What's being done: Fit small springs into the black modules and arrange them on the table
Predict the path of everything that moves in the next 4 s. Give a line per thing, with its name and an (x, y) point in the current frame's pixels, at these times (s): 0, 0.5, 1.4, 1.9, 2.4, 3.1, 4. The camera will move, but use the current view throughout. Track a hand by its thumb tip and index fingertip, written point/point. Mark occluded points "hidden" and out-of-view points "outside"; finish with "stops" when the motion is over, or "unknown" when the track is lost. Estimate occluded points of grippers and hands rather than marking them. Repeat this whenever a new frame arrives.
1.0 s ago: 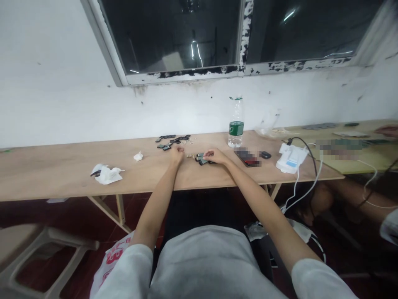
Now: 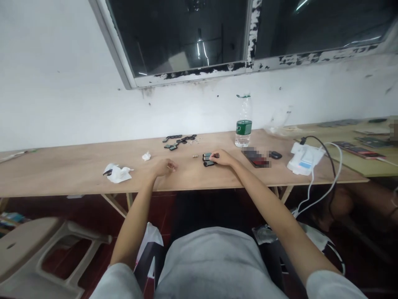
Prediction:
left hand: (174, 171)/(177, 169) (189, 160)/(188, 159) (190, 156)/(193, 152) (191, 153)/(193, 153) (203, 152)/(207, 149) stops
right hand: (209, 159)/(211, 162) (210, 159)/(210, 161) (212, 156)/(209, 157) (208, 159)/(211, 159) (208, 151)/(209, 149) stops

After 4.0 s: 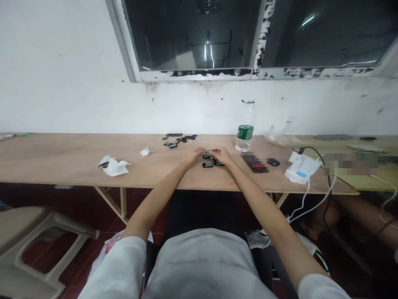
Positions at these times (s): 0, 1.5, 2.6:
left hand: (203, 154)/(207, 153) (191, 158)/(189, 154) (201, 153)/(205, 152)

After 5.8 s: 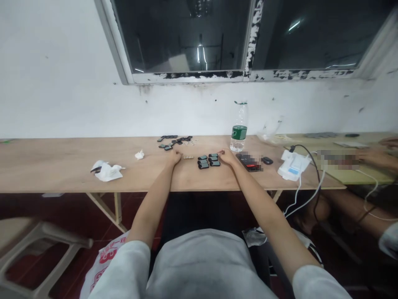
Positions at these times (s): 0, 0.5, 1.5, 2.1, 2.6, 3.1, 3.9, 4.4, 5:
black module with grey face: (213, 155) (213, 155) (213, 155) (215, 152) (204, 153) (204, 156) (213, 150) (212, 155) (212, 155)
right hand: (220, 155)/(216, 154) (223, 150)/(222, 149) (216, 154)/(214, 155) (217, 153)/(217, 151) (204, 153)/(206, 152) (203, 155)/(205, 154) (214, 149)/(214, 149) (216, 153)/(215, 153) (217, 157)/(213, 154)

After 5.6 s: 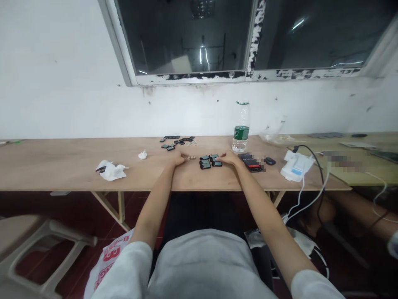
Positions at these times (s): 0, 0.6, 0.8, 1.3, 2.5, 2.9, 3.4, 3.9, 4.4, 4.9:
black module with grey face: (216, 159) (215, 150) (210, 153) (207, 155) (216, 158) stops
black module with grey face: (217, 164) (217, 164) (217, 164) (217, 164) (217, 164) (217, 164) (217, 164) (218, 165) (209, 154) (207, 155)
left hand: (191, 160)/(189, 158) (193, 151)/(194, 149) (201, 154)/(202, 151) (204, 156)/(207, 154) (189, 151)/(190, 152) (192, 155)/(192, 154) (192, 159)/(190, 157) (193, 158)/(190, 158) (203, 154)/(205, 153) (205, 155)/(206, 154)
right hand: (216, 160)/(220, 160) (216, 150)/(219, 150) (210, 152)/(213, 152) (207, 153)/(210, 153) (219, 156)/(218, 157) (217, 156)/(221, 158) (218, 166)/(223, 164) (219, 167)/(223, 164) (208, 154)/(213, 153) (207, 154)/(211, 153)

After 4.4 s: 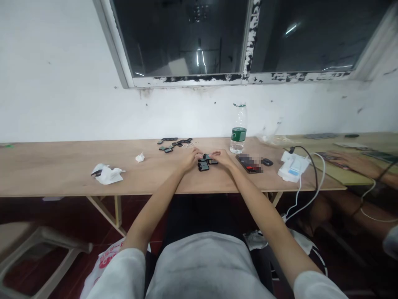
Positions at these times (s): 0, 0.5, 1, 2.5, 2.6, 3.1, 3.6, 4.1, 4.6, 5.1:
black module with grey face: (204, 168) (204, 168) (204, 168) (204, 168) (204, 168) (204, 168) (204, 168) (205, 156) (205, 156) (204, 160)
black module with grey face: (206, 156) (205, 157) (205, 159) (210, 163) (211, 162) (212, 164) (213, 165) stops
left hand: (201, 156)/(203, 155) (203, 157)/(204, 156) (205, 161)/(202, 156) (194, 159)/(193, 159) (194, 160)/(193, 159) (194, 157)/(191, 159) (193, 159)/(190, 160) (202, 158)/(204, 155) (203, 157)/(203, 157) (203, 162)/(201, 158)
right hand: (206, 156)/(211, 155) (205, 156)/(209, 155) (204, 159)/(207, 157) (204, 169)/(204, 166) (203, 169)/(204, 166) (204, 170)/(205, 167) (203, 169)/(206, 165) (205, 154)/(208, 154) (205, 154)/(207, 155) (204, 158)/(206, 157)

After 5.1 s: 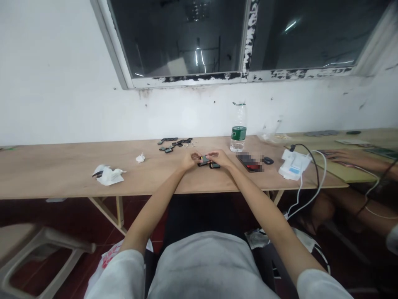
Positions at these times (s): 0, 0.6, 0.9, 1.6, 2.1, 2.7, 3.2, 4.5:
black module with grey face: (204, 159) (205, 166) stops
left hand: (204, 161)/(201, 157) (196, 157)/(196, 159) (194, 159)/(194, 160) (193, 160)/(192, 160) (194, 158)/(192, 157) (203, 158)/(203, 158) (204, 163)/(201, 159) (202, 162)/(200, 163)
right hand: (204, 158)/(206, 157) (204, 165)/(205, 165) (205, 164)/(203, 165) (206, 164)/(205, 164) (206, 164)/(204, 161) (205, 156)/(206, 155) (205, 159)/(205, 157) (204, 169)/(204, 169)

